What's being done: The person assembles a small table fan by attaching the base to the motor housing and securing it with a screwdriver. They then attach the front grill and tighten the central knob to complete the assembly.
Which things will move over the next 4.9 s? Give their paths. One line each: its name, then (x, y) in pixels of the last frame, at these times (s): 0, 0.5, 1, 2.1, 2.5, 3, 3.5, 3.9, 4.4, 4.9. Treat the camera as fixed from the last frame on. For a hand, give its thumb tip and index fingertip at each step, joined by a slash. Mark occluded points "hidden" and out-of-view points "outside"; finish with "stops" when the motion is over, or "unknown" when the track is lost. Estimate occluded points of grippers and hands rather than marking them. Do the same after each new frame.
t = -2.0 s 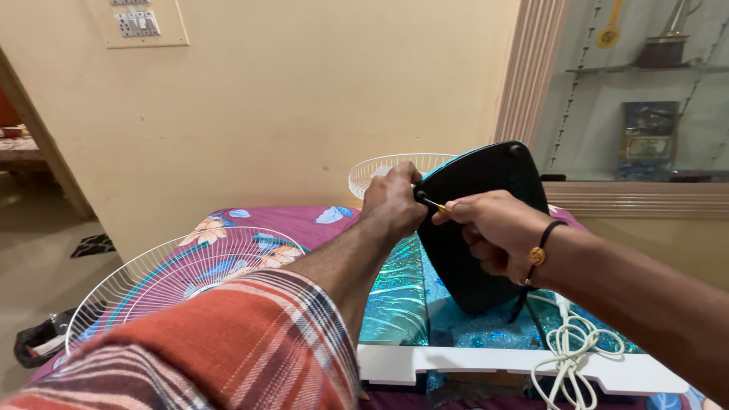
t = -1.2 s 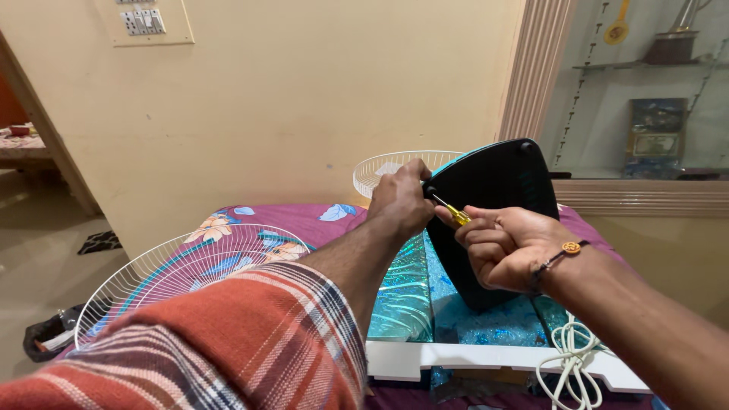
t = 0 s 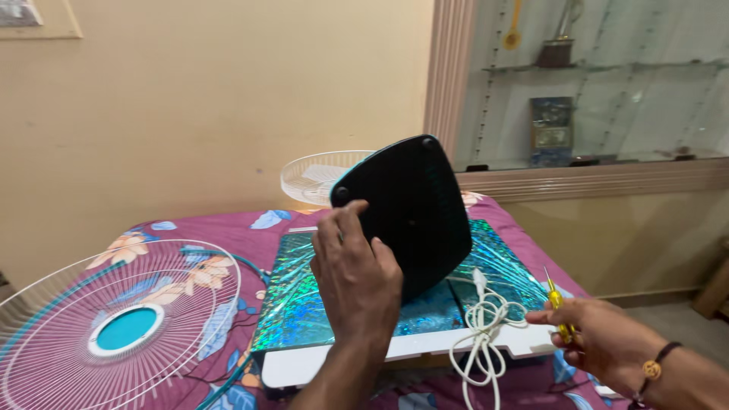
yellow-handled screwdriver: (557, 303) (548, 310) (519, 287) (507, 292) stops
left hand: (377, 242)/(359, 206) (431, 266)/(434, 251) (448, 282)/(453, 264) (524, 293)/(516, 270) (477, 310)/(467, 286) (431, 363)/(428, 325) outside/(536, 367) outside/(601, 373) outside/(586, 378) (622, 405)/(598, 377)
right hand: (543, 317)/(543, 324) (553, 323)/(556, 323) (521, 302)/(528, 295) (639, 404)/(635, 400) outside outside outside outside outside outside

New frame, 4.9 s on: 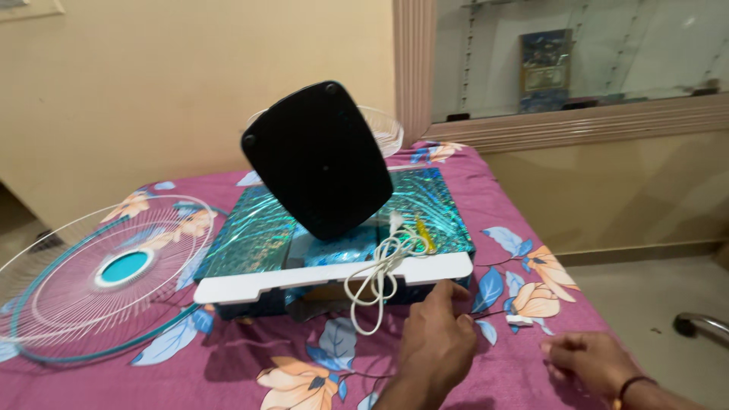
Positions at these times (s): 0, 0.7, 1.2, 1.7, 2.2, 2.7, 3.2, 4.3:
small black rubber foot: (526, 349) (502, 274) (346, 256) (331, 239) (381, 231) (359, 152) (301, 139) (251, 157)
left hand: (467, 316)/(461, 295) (503, 279)/(501, 271) (357, 254)/(348, 247) (341, 241)/(330, 230) (386, 233)/(381, 220) (373, 159)/(369, 143) (320, 148)/(315, 136) (282, 168)/(285, 154)
right hand: (546, 349)/(548, 354) (537, 289)/(526, 297) (487, 307)/(482, 302) (482, 314)/(481, 307) (516, 245)/(513, 246) (407, 131)/(405, 130) (341, 142)/(341, 138) (293, 162)/(296, 163)

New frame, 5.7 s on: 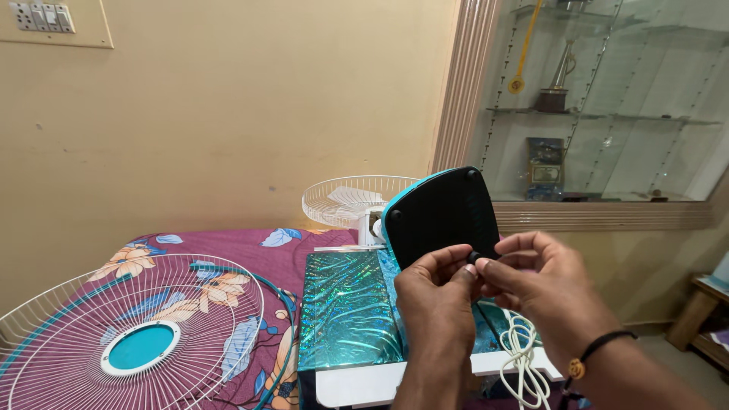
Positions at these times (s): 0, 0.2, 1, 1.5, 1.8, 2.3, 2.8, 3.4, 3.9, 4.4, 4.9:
small black rubber foot: (474, 257) (476, 255) (475, 254) (450, 258) (436, 260) (448, 295) (524, 310) (596, 327) (545, 315) (557, 285) (564, 278)
left hand: (473, 266)/(470, 251) (478, 259)/(474, 247) (460, 258)/(466, 244) (449, 247)/(456, 237) (437, 265)/(432, 256) (450, 300)/(444, 290) (526, 314)/(516, 304) (597, 322)/(589, 318) (558, 320)/(538, 309) (555, 288)/(551, 282) (562, 281)/(561, 279)
right hand: (485, 259)/(493, 252) (483, 257)/(490, 254) (496, 247)/(488, 253) (505, 292)/(484, 289) (510, 301)/(488, 291) (551, 342)/(530, 340) (602, 338)/(598, 343) outside/(719, 347) (682, 320)/(671, 319) (598, 282)/(587, 275) (582, 284)/(572, 275)

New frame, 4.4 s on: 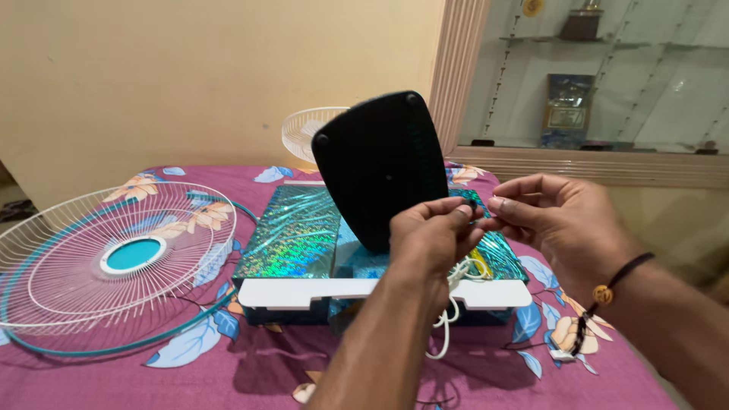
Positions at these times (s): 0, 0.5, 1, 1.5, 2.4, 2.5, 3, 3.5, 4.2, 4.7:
small black rubber foot: (472, 206) (475, 198) (487, 195) (484, 192) (485, 184) (484, 185) (462, 206) (452, 210) (437, 198) (436, 202)
left hand: (468, 208)/(468, 204) (472, 201)/(475, 199) (480, 197)/(483, 197) (482, 195)/(483, 194) (482, 188)/(484, 185) (481, 190)/(483, 188) (456, 208)/(459, 209) (446, 213)/(451, 211) (426, 199)/(439, 205) (429, 202)/(433, 216)
right hand: (505, 202)/(501, 196) (487, 203)/(485, 196) (505, 198)/(494, 189) (500, 194)/(492, 193) (496, 189)/(493, 188) (499, 186)/(499, 176) (471, 196)/(470, 216) (458, 202)/(462, 220) (449, 192)/(448, 203) (447, 197)/(438, 205)

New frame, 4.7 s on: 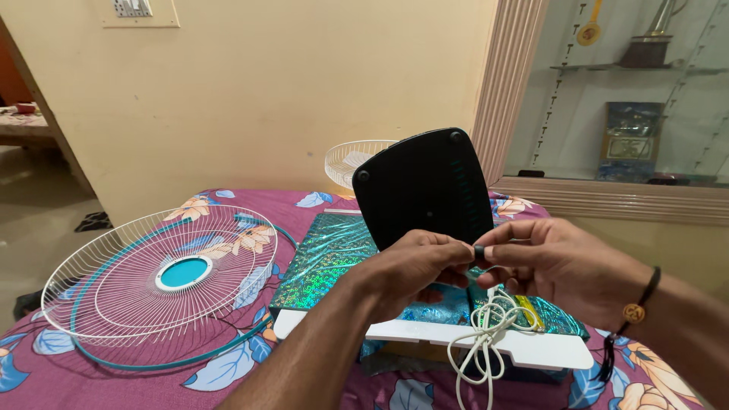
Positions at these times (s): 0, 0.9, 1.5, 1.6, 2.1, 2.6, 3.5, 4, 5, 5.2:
table fan with black and teal base: (421, 203) (422, 208) (419, 202) (422, 199) (421, 177) (427, 171) stops
small black rubber foot: (480, 253) (475, 245) (484, 244) (485, 248) (443, 241) (415, 250) stops
left hand: (473, 253)/(477, 268) (406, 240)/(357, 220) (408, 242)/(384, 228) (409, 239)/(386, 223) (406, 208)/(391, 208) (411, 200)/(396, 205) (414, 202)/(402, 208) (419, 222)/(399, 212) (408, 244)/(387, 196) (408, 243)/(387, 201)
right hand: (492, 248)/(481, 254) (483, 238)/(498, 258) (493, 242)/(509, 261) (493, 248)/(507, 266) (444, 239)/(443, 249) (417, 252)/(421, 252) (414, 250)/(419, 247) (418, 249)/(423, 254) (529, 291)/(535, 284) (525, 309)/(530, 304)

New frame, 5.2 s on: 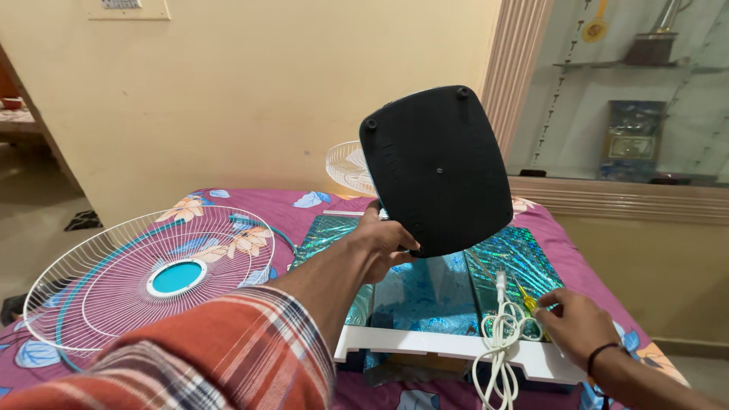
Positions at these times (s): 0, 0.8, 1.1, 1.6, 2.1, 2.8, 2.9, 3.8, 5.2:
yellow-handled screwdriver: (531, 304) (503, 223) (446, 264) (430, 264) (418, 258) (422, 257) (418, 257) (420, 257) (412, 247)
left hand: (415, 246)/(391, 201) (408, 241)/(391, 206) (412, 240)/(388, 211) (409, 240)/(382, 216) (410, 241)/(381, 215) (410, 243)/(380, 210) (411, 243)/(390, 208) (409, 246)/(385, 207) (411, 243)/(385, 216)
right hand: (538, 314)/(543, 309) (510, 258)/(507, 245) (446, 281)/(441, 264) (441, 279)/(439, 265) (443, 272)/(441, 267) (444, 257)/(438, 266) (431, 264)/(438, 270) (442, 263)/(425, 271) (446, 285)/(430, 260)

